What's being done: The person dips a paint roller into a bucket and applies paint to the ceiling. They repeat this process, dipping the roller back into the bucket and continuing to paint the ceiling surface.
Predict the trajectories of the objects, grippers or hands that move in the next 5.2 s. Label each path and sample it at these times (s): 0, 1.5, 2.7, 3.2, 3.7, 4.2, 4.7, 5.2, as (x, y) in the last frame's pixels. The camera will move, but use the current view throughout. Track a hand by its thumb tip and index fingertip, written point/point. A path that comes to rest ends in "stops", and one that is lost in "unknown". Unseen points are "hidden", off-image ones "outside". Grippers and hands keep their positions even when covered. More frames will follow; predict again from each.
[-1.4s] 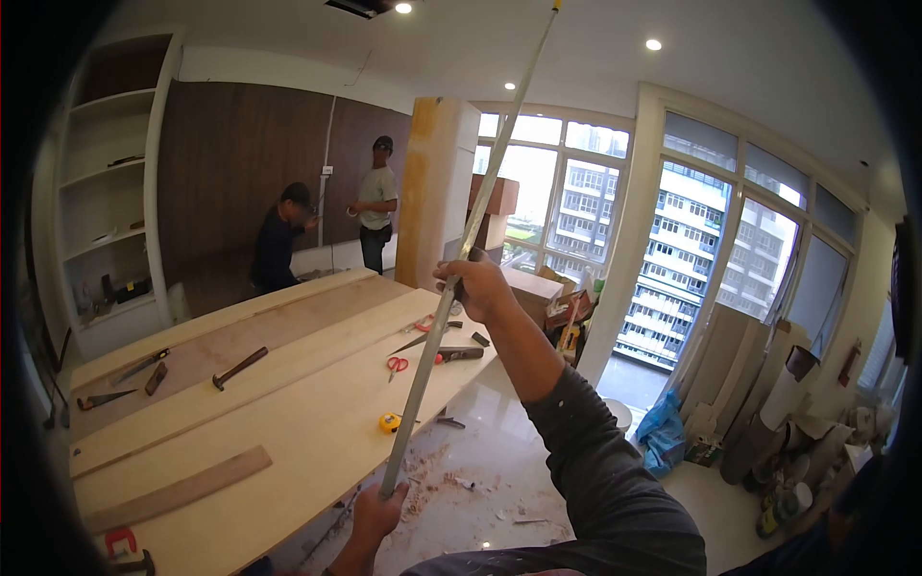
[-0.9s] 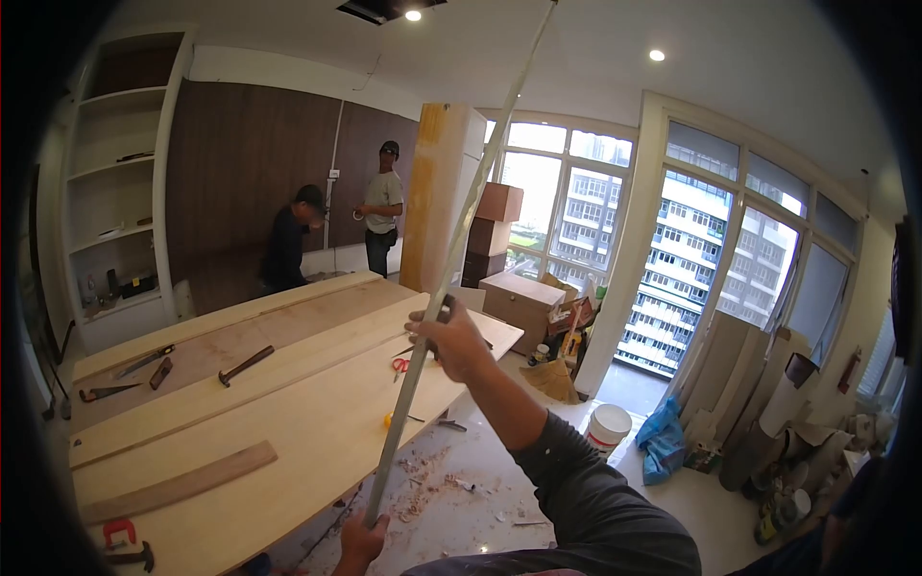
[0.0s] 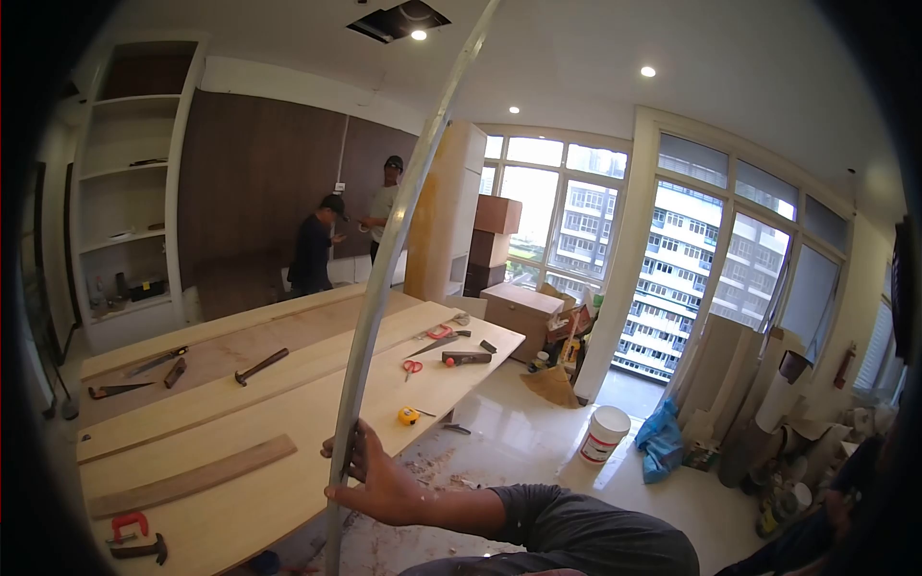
paint roller on long metal pole: (389, 252) (456, 262) (467, 307) (439, 354) (404, 292) (438, 299) (478, 306) (540, 287)
left hand: (354, 575)/(343, 570) (402, 474)/(391, 476) (414, 485)/(403, 489) (384, 562)/(374, 564) outside unknown
right hand: (332, 488)/(351, 419) (445, 284)/(451, 265) (473, 300)/(466, 279) (426, 394)/(427, 351) (372, 548)/(386, 450) unknown

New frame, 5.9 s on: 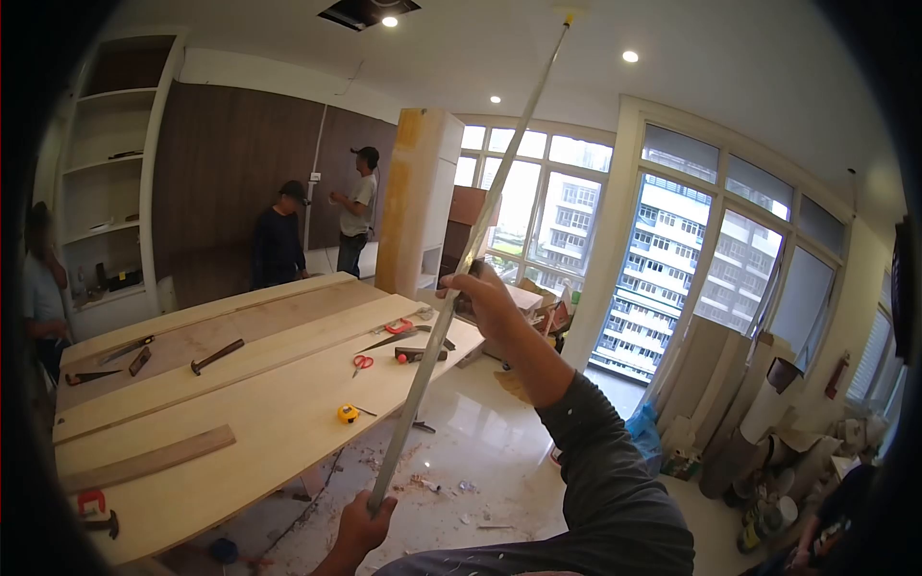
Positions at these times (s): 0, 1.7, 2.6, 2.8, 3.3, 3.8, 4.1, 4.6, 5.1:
paint roller on long metal pole: (470, 256) (279, 306) (278, 293) (301, 280) (365, 238) (386, 231) (356, 249) (285, 280) (212, 290)
left hand: (394, 502)/(378, 506) outside (260, 565)/(253, 561) (263, 534)/(256, 531) (303, 452)/(294, 458) (316, 450)/(305, 459) (293, 493)/(284, 497) (261, 573)/(250, 565) outside
right hand: (448, 279)/(456, 270) outside/(225, 525) (224, 391)/(257, 340) (256, 339)/(285, 306) (348, 246)/(358, 244) (363, 250)/(369, 247) (317, 296)/(334, 280) (206, 443)/(241, 375) (158, 556)/(165, 477)

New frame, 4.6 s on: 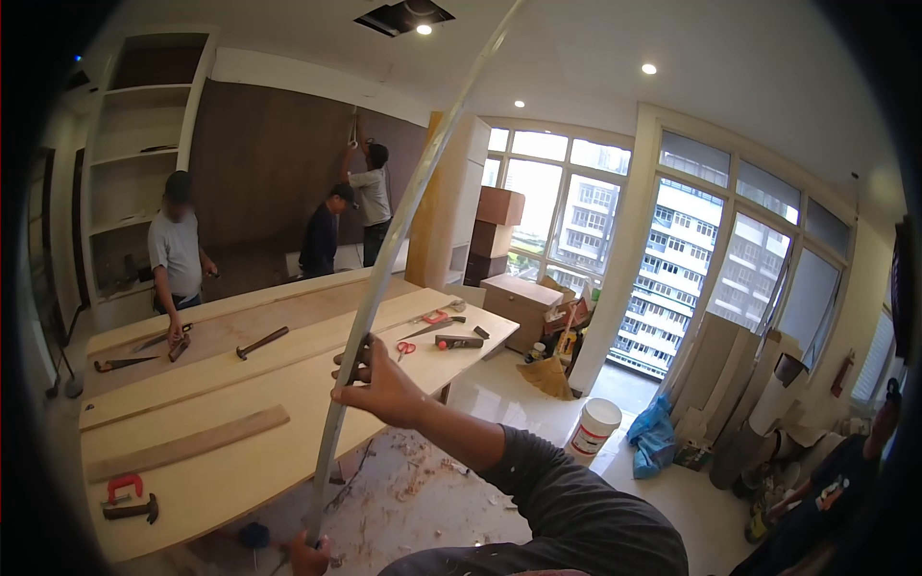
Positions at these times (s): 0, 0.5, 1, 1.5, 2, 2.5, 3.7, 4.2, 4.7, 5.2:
paint roller on long metal pole: (385, 262) (320, 267) (375, 271) (419, 269) (492, 258) (547, 256) (487, 269) (404, 276) (523, 310) (618, 393)
left hand: (325, 540)/(313, 534) outside outside (342, 552)/(331, 551) (416, 490)/(407, 493) (483, 447)/(472, 450) (414, 574)/(403, 571) outside (463, 565)/(445, 553) (588, 529)/(573, 526)
right hand: (335, 393)/(361, 337) (277, 511)/(287, 430) (320, 504)/(338, 417) (390, 386)/(411, 334) (484, 294)/(488, 281) (542, 274)/(539, 267) (506, 458)/(500, 384) (473, 565)/(458, 473) (599, 397)/(568, 386) (619, 392)/(615, 401)

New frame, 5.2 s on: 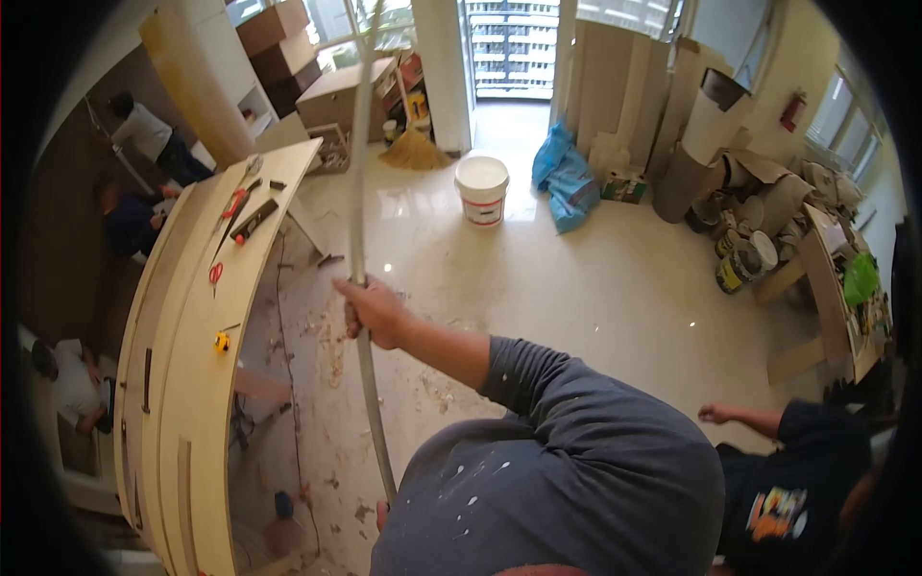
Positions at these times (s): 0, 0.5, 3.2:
paint roller on long metal pole: (357, 259) (429, 236) hidden
left hand: (402, 490)/(386, 485) (400, 408)/(383, 403) unknown
right hand: (337, 278)/(345, 290) (413, 229)/(415, 239) unknown

